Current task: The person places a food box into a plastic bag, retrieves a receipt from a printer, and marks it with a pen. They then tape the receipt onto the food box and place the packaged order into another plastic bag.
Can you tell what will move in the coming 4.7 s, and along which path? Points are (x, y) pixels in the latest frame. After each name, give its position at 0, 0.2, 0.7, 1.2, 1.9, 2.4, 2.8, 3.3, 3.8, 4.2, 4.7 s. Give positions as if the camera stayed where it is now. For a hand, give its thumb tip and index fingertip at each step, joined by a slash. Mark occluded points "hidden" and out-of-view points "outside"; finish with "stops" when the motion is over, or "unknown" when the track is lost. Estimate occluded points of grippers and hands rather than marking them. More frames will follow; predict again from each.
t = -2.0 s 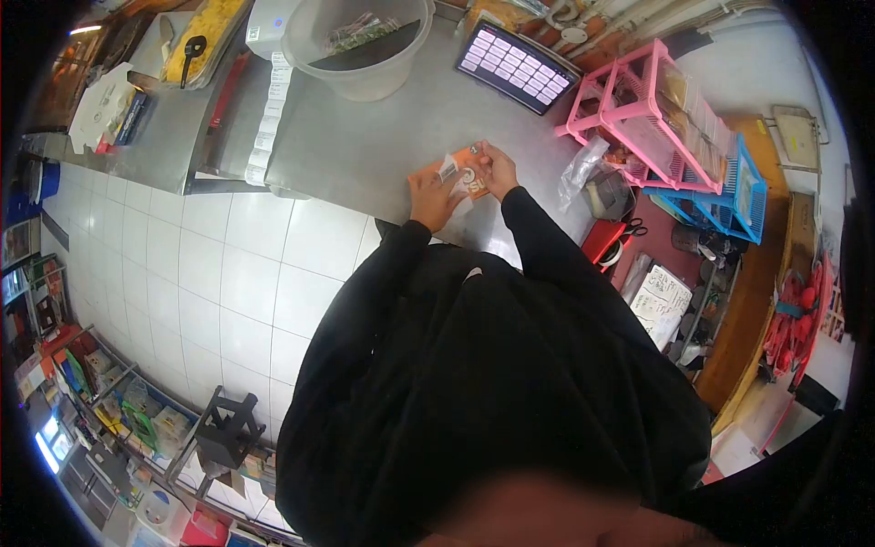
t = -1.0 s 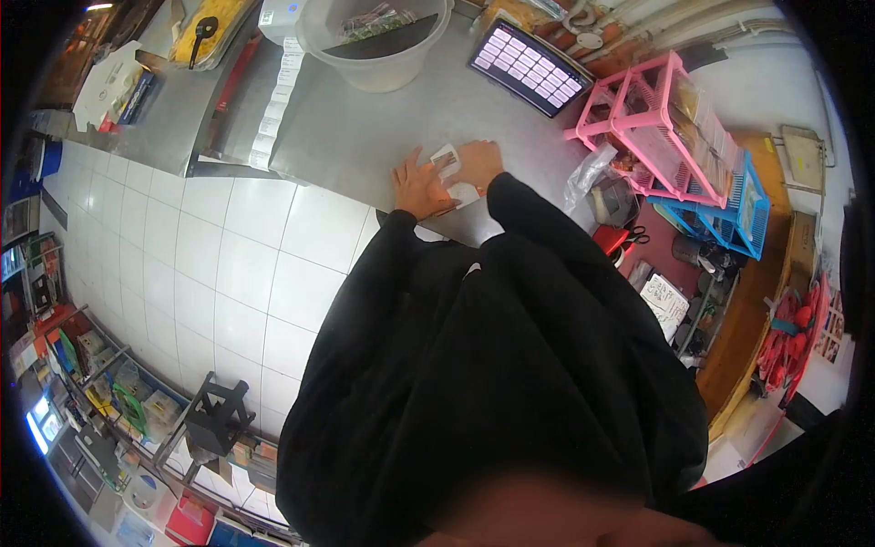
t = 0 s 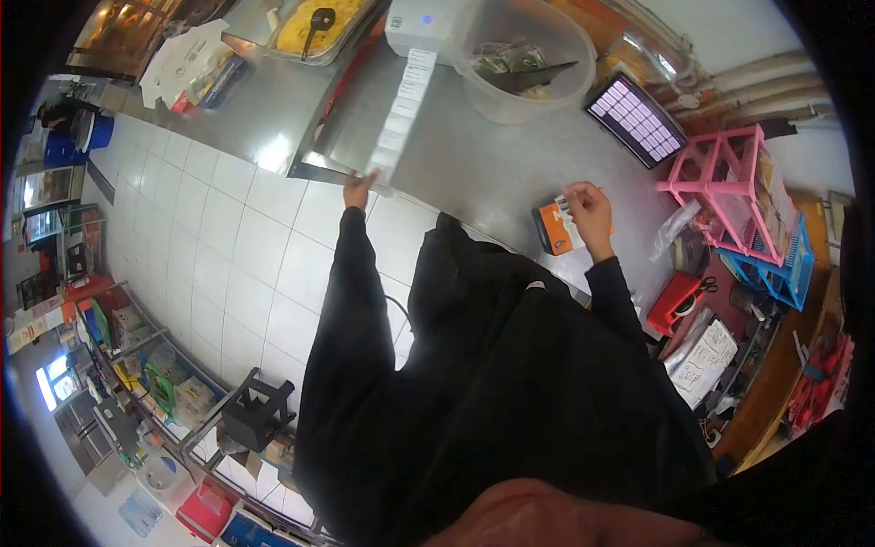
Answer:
long white strip of printed labels: (401, 120) (408, 132) (419, 131) (417, 116) (386, 109) (355, 98) (364, 116) (373, 103) (401, 127) (469, 218) (496, 274)
left hand: (376, 173)/(358, 173) (397, 196)/(390, 201) (398, 141)/(405, 122) (393, 121)/(401, 100) (332, 63)/(336, 44) (279, 46)/(288, 39) (290, 46)/(305, 34) (298, 26)/(313, 16) (298, 67)/(357, 49) (445, 268)/(474, 242) (488, 388)/(508, 369)
right hand: (567, 191)/(568, 193) (514, 185)/(517, 186) (427, 212)/(427, 185) (418, 183)/(424, 154) (386, 161)/(385, 145) (426, 188)/(420, 167) (470, 179)/(482, 160) (379, 196)/(371, 177) (416, 243)/(413, 210) (450, 350)/(454, 321) (487, 418)/(487, 401)

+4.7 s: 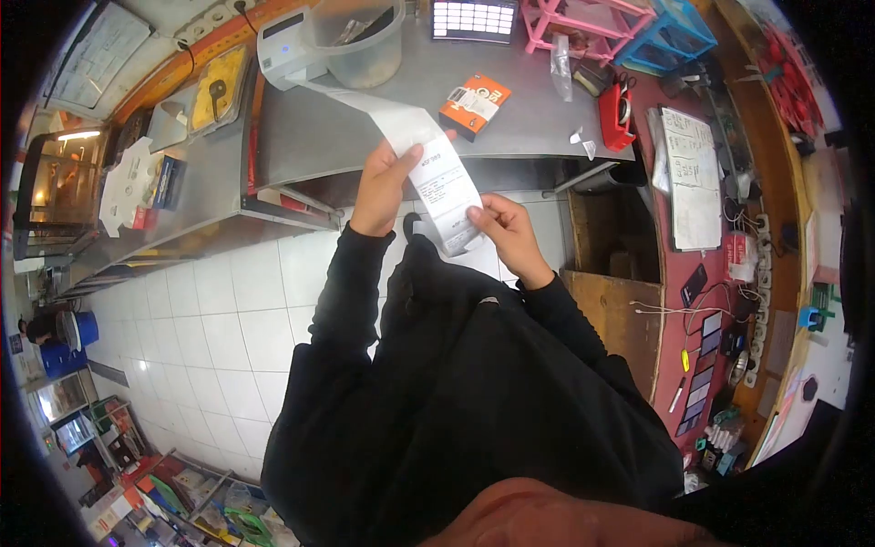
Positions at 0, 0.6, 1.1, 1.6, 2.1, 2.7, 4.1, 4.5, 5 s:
long white strip of printed labels: (427, 157) (409, 153) (386, 138) (350, 146) (309, 115) stops
small white order label: hidden hidden hidden (477, 179) (509, 98) (501, 108) hidden hidden hidden
left hand: (421, 145)/(430, 130) (460, 218)/(453, 191) (446, 192)/(446, 181) (365, 130)/(364, 118) (480, 127)/(478, 90) (474, 93)/(478, 81) (472, 94)/(478, 83) (477, 94)/(474, 75) (310, 188)/(295, 196)
right hand: (471, 214)/(461, 204) (472, 213)/(468, 199) (455, 201)/(452, 191) (467, 177)/(468, 172) (519, 104)/(515, 110) (505, 106)/(508, 117) (475, 144)/(488, 135) (482, 112)/(489, 129) (543, 142)/(519, 149)

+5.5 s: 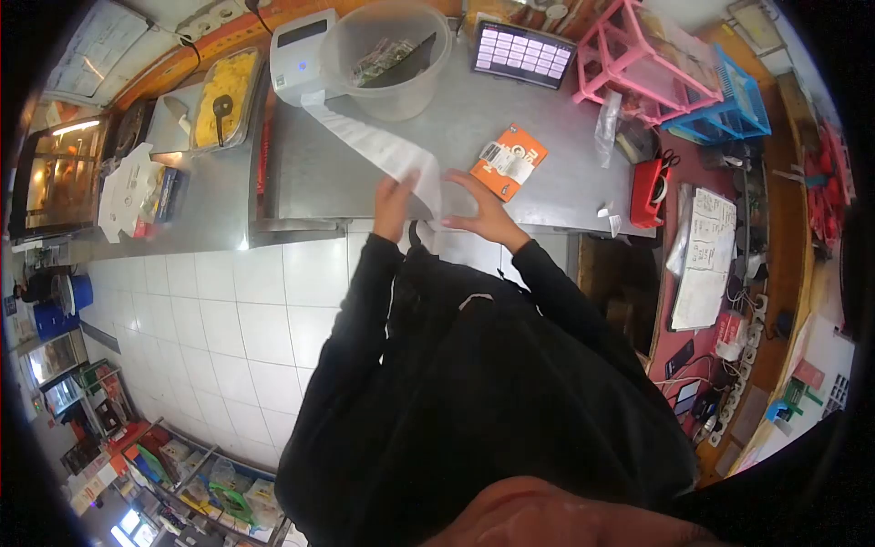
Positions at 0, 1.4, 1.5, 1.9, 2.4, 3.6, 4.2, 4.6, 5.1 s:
orange food box: (507, 163) (507, 163) (507, 163) (507, 163) (507, 163) (507, 163) (513, 154) (515, 160) (524, 147)
long white strip of printed labels: (390, 152) (443, 161) (442, 163) (425, 180) (393, 209) (319, 157) stops
small white printed label: hidden (467, 200) (466, 205) (456, 215) (454, 242) (501, 180) (496, 174) (497, 181) (506, 170)
left hand: (411, 174)/(415, 167) (466, 181)/(463, 136) (466, 185)/(469, 155) (447, 228)/(426, 204) (447, 245)/(449, 234) (474, 193)/(478, 183) (486, 169)/(483, 149) (488, 173)/(481, 160) (494, 157)/(485, 149)
right hand: (447, 216)/(450, 181) (491, 242)/(478, 223) (493, 236)/(479, 223) (481, 241)/(475, 223) (465, 251)/(458, 240) (504, 180)/(504, 186) (493, 174)/(514, 186) (509, 181)/(522, 195) (587, 221)/(579, 230)

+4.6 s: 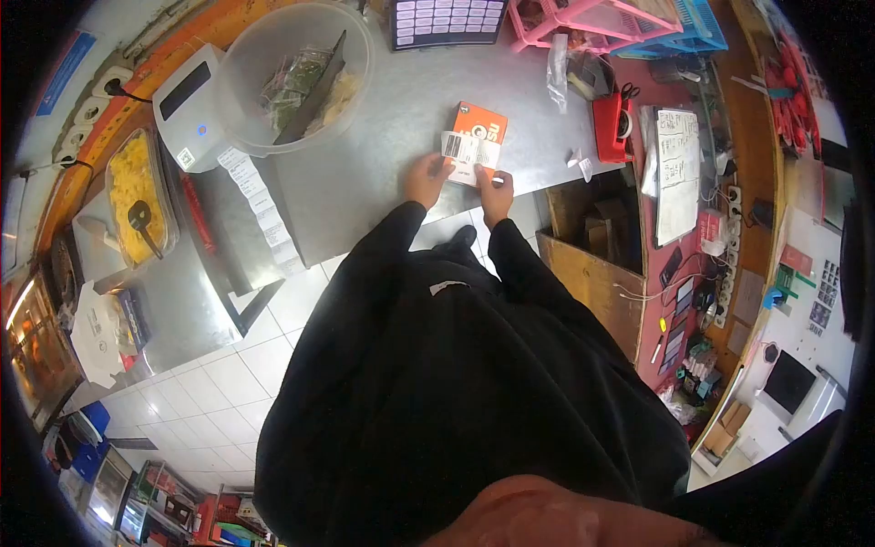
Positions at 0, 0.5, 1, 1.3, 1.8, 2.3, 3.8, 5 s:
orange food box: (474, 142) (480, 125) stops
small whiteboard with handwriting: (677, 176) (677, 176) (685, 174) (700, 177) (697, 179) (685, 174) (679, 165) (679, 165)
clear plastic carrier bag: hidden hidden (655, 162) (660, 156) (653, 168) (706, 171) (611, 164) (661, 157)
left hand: (454, 170)/(440, 155) (453, 148)/(438, 139) (628, 176)/(626, 171) (664, 169)/(665, 168) (666, 158)/(670, 153) (721, 152)/(716, 157) (605, 181)/(595, 184) (647, 135)/(655, 133)
right hand: (476, 169)/(491, 176) (565, 184)/(557, 194) (679, 220)/(672, 214) (699, 219)/(692, 214) (697, 221)/(690, 216) (682, 217)/(677, 212) (655, 201)/(668, 202) (659, 179)/(695, 152)

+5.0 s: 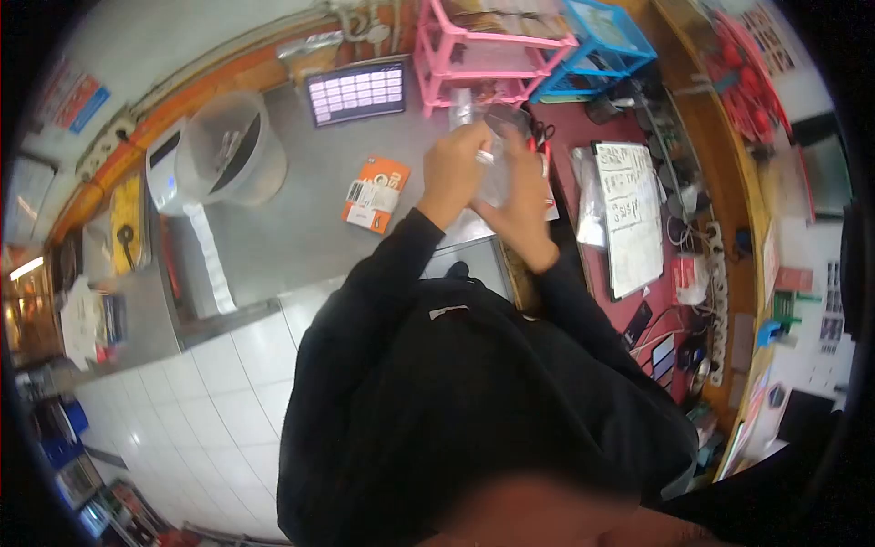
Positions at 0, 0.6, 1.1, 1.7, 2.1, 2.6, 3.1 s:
clear plastic carrier bag: (492, 164) (541, 184) (601, 169) (561, 127) (574, 135) (575, 142) (579, 169)
small clear plastic packet: hidden hidden hidden (692, 195) (687, 197) (708, 196) (732, 173)
left hand: (464, 143)/(469, 137) (436, 153)/(443, 135) (553, 173)/(569, 134) (565, 165)/(561, 111) (575, 169)/(574, 116) (571, 169)/(579, 120) (564, 191)/(569, 137)
right hand: (481, 186)/(505, 134) (648, 199)/(637, 162) (663, 189)/(659, 178) (687, 197)/(686, 200) (685, 192)/(689, 196) (707, 198)/(706, 202) (729, 189)/(733, 181)

